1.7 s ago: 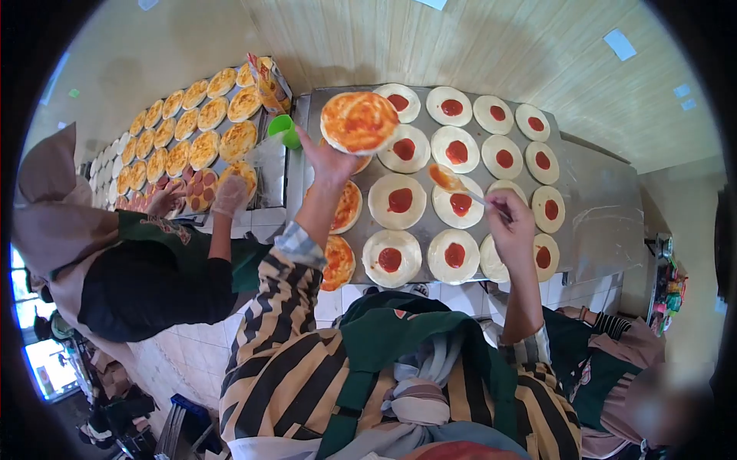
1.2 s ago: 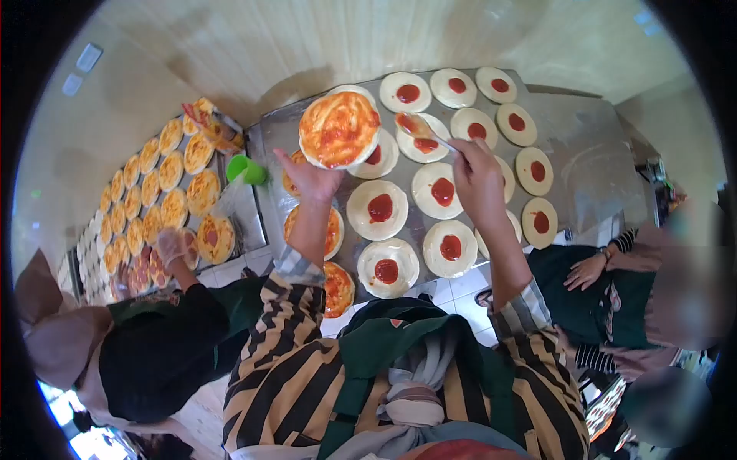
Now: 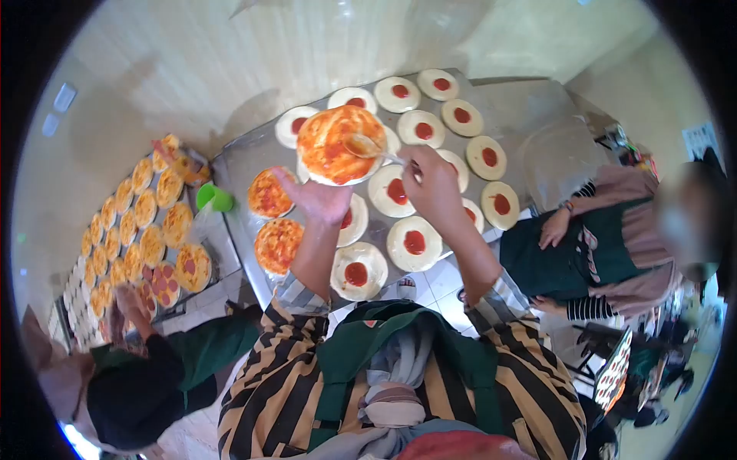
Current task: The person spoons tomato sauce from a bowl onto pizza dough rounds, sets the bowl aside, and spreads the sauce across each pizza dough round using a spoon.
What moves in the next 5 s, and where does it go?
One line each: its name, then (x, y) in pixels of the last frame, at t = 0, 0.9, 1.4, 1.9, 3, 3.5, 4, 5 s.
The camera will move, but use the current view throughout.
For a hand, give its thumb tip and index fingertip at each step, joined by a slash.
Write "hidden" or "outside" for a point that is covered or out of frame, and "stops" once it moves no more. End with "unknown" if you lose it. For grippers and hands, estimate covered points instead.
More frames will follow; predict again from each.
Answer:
metal spoon: (380, 153) (409, 181) (415, 183) (436, 183) (436, 162) (412, 153) (419, 167) (410, 163)
pizza dough round with sauce: (342, 145) (375, 161) (382, 168) (380, 166) (374, 161) (285, 152) (250, 151) (254, 152)
left hand: (270, 170)/(319, 135) (297, 172)/(359, 144) (303, 175)/(370, 149) (303, 172)/(369, 146) (288, 182)/(358, 146) (229, 177)/(268, 142) (207, 154)/(233, 144) (273, 117)/(288, 112)
right hand: (407, 166)/(404, 152) (438, 182)/(434, 172) (447, 181)/(442, 176) (473, 184)/(468, 178) (468, 168)/(464, 163) (440, 164)/(438, 159) (441, 178)/(439, 172) (432, 174)/(430, 168)

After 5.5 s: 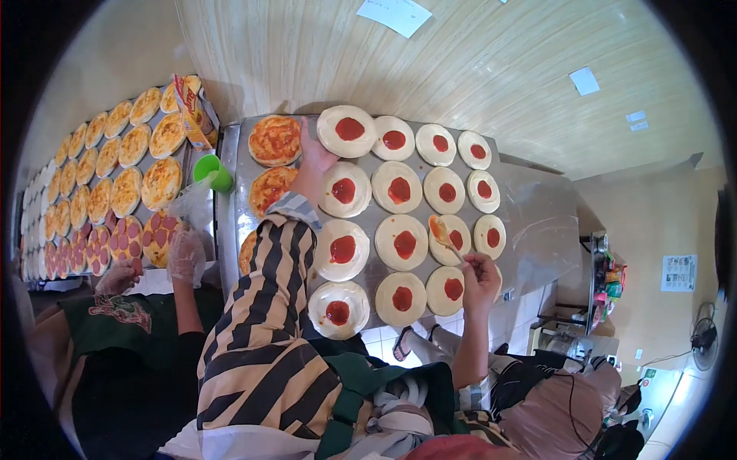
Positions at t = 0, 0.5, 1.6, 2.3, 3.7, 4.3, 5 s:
metal spoon: (449, 244) (444, 268) (519, 348) (510, 344) (519, 339) (515, 348) (502, 364)
pizza dough round with sauce: (347, 131) hidden hidden (500, 365) (512, 387) (512, 392) (494, 394)
right hand: (467, 263)/(467, 256) (473, 274)/(472, 266) (532, 355)/(532, 352) (525, 350)/(525, 346) (527, 347)/(530, 346) (528, 353)/(529, 352) (516, 369)/(516, 367)

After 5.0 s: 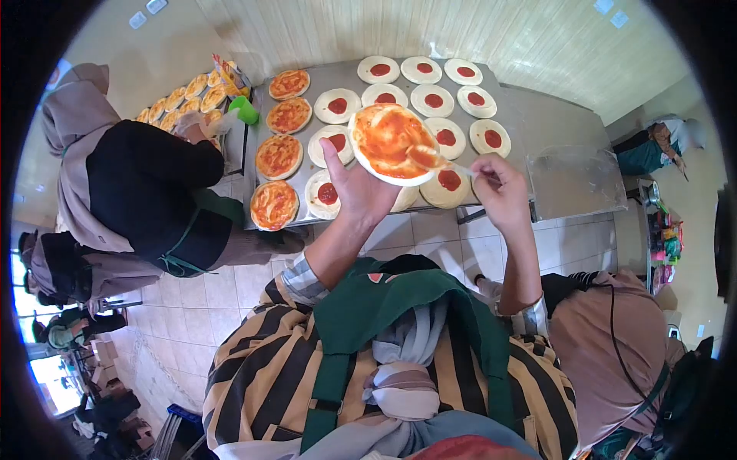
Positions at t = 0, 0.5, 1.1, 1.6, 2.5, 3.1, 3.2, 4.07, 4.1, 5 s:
metal spoon: (444, 163) (442, 157) (470, 143) (466, 135) (457, 154) (434, 128) (453, 126) (477, 123) (476, 119) (471, 142)
pizza dough round with sauce: (394, 144) hidden hidden hidden (417, 158) (431, 157) (429, 155) hidden hidden (418, 140)
right hand: (474, 177)/(470, 171) (480, 171)/(479, 164) (503, 156)/(501, 150) (501, 144)/(498, 137) (488, 156)/(486, 151) (466, 140)/(464, 133) (484, 141)/(482, 135) (503, 139)/(503, 131) (505, 135)/(504, 126) (503, 171)/(499, 153)

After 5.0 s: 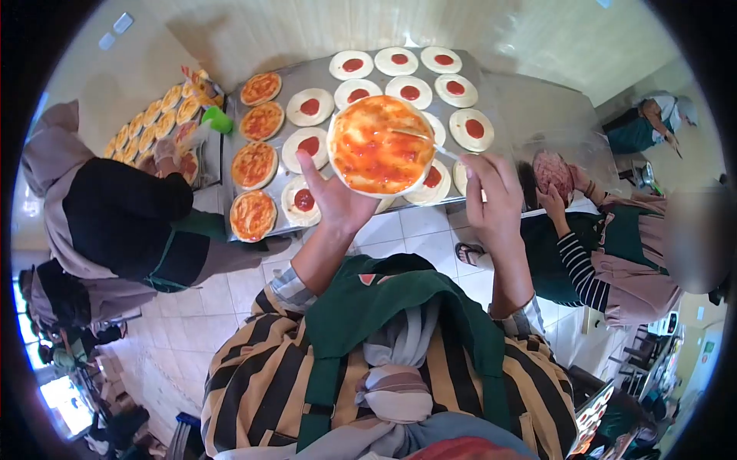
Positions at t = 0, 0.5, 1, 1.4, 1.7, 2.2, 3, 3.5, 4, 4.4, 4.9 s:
metal spoon: (435, 146) (385, 164) (353, 121) (328, 85) (356, 92) (368, 99) (371, 99) (345, 97) (322, 129) (324, 168) (289, 230)
pizza dough round with sauce: (381, 146) (346, 144) (307, 125) (309, 109) (302, 74) stops
pizza dough round with sauce: (310, 107) (310, 107) (310, 107) (310, 107) (310, 107) (310, 107) (311, 101) (308, 98) (295, 128) (293, 181) (284, 249)
left hand: (293, 154)/(365, 125) (258, 157)/(327, 124) (231, 132)/(283, 102) (243, 110)/(290, 91) (259, 70)/(296, 60) (263, 53)/(281, 61) (281, 97)/(302, 103) (266, 95)/(301, 89) (238, 133)/(285, 111) (225, 196)/(278, 160) (218, 276)/(263, 226)
right hand: (473, 176)/(466, 157) (421, 171)/(415, 163) (381, 126)/(375, 119) (349, 90)/(345, 84) (374, 99)/(371, 93) (384, 108)/(382, 104) (385, 111)/(384, 104) (360, 107)/(357, 100) (340, 133)/(339, 129) (346, 170)/(344, 163) (318, 229)/(312, 222)

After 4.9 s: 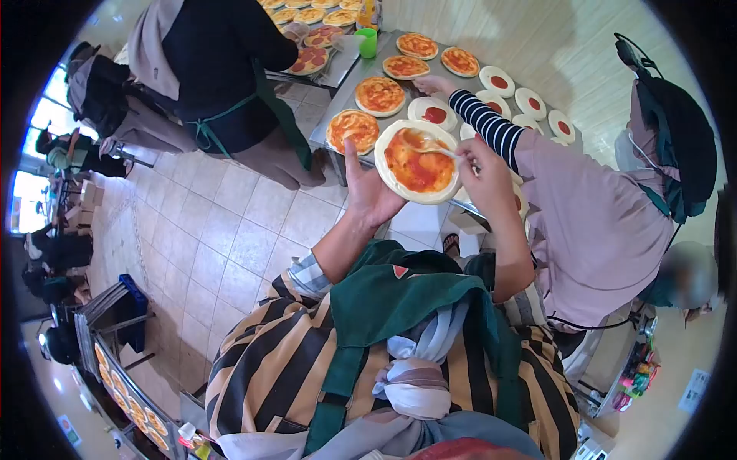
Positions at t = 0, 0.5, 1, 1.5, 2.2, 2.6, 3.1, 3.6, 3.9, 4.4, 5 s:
metal spoon: (438, 149) (463, 164) (459, 168) (457, 136) (461, 173) (443, 180) (461, 152) (457, 156) (461, 133) (461, 160) (476, 168)
pizza dough round with sauce: (419, 162) (425, 163) (444, 149) (443, 141) (424, 145) (414, 158) (427, 151) (437, 151) (443, 151) (446, 147) (425, 153)
left hand: (341, 140)/(411, 133) (336, 143)/(414, 129) (356, 130)/(428, 122) (352, 130)/(426, 120) (330, 138)/(410, 118) (329, 145)/(405, 131) (339, 137)/(415, 123) unknown
right hand: (463, 166)/(462, 157) (488, 175)/(488, 169) (486, 179)/(485, 170) (486, 150)/(485, 144) (490, 181)/(490, 173) (470, 184)/(469, 177) (486, 166)/(483, 159) (483, 168)/(481, 162) (481, 150)/(481, 144) (487, 177)/(485, 169) (504, 190)/(502, 182)

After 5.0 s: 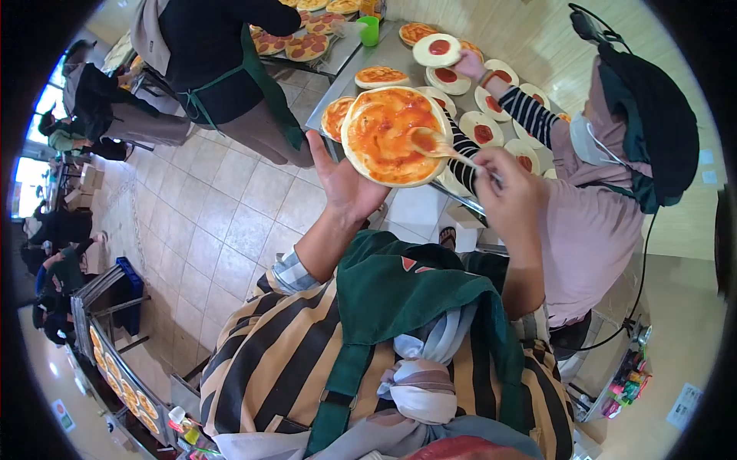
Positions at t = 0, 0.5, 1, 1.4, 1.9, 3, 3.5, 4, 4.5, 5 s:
metal spoon: (453, 153) (458, 165) (429, 118) (435, 138) (453, 147) (476, 83) (503, 71) (529, 99) (549, 157) (572, 204)
pizza dough round with sauce: (396, 136) (392, 150) (397, 155) (409, 152) (441, 131) (484, 89) (493, 87) (499, 89) (520, 118) hidden
left hand: (301, 137)/(382, 110) (291, 151)/(374, 122) (303, 145)/(384, 126) (316, 139)/(397, 125) (368, 99)/(429, 107) (442, 45)/(487, 78) (444, 45)/(493, 73) (448, 50)/(499, 73) (488, 73)/(520, 104) unknown
right hand: (482, 176)/(479, 168) (491, 177)/(489, 167) (461, 131)/(461, 119) (464, 158)/(465, 147) (477, 167)/(477, 159) (499, 100)/(500, 93) (516, 90)/(517, 84) (544, 132)/(547, 116) (552, 176)/(551, 173) (571, 210)/(568, 209)

